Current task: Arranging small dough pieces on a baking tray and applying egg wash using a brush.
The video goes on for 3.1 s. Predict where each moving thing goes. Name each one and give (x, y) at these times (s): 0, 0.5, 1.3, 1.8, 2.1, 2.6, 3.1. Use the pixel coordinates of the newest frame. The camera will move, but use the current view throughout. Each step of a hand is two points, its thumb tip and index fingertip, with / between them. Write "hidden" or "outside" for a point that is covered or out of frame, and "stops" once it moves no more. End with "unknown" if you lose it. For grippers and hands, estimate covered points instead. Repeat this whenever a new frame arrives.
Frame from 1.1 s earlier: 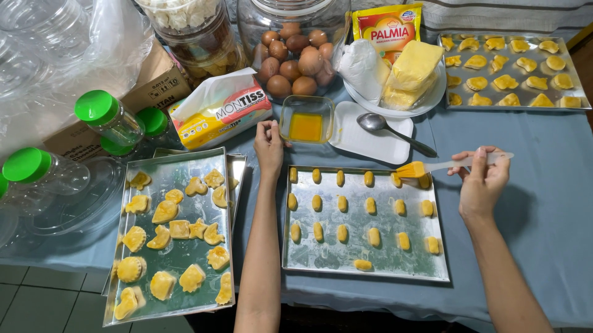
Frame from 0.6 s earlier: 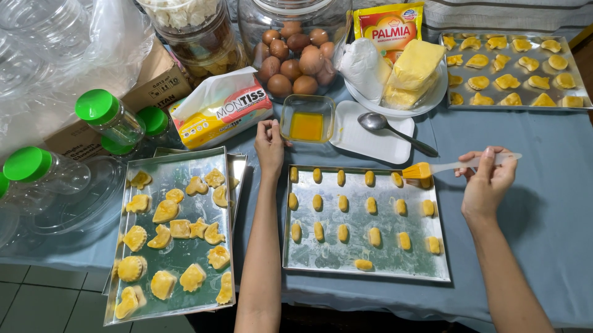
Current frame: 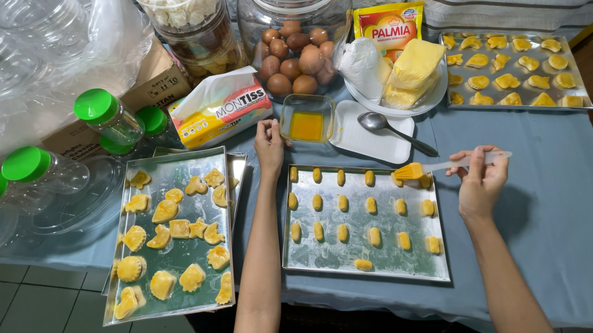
pastry brush with orange bristles and clear handle: (451, 165) (480, 166) (481, 166) (482, 168) (480, 166) (490, 160) (484, 167)
right hand: (479, 150)/(479, 153) (514, 148)/(513, 151) (512, 149)/(508, 151) (516, 149)/(512, 153) (508, 150)/(507, 151) (532, 147)/(522, 151) (526, 148)/(503, 160)

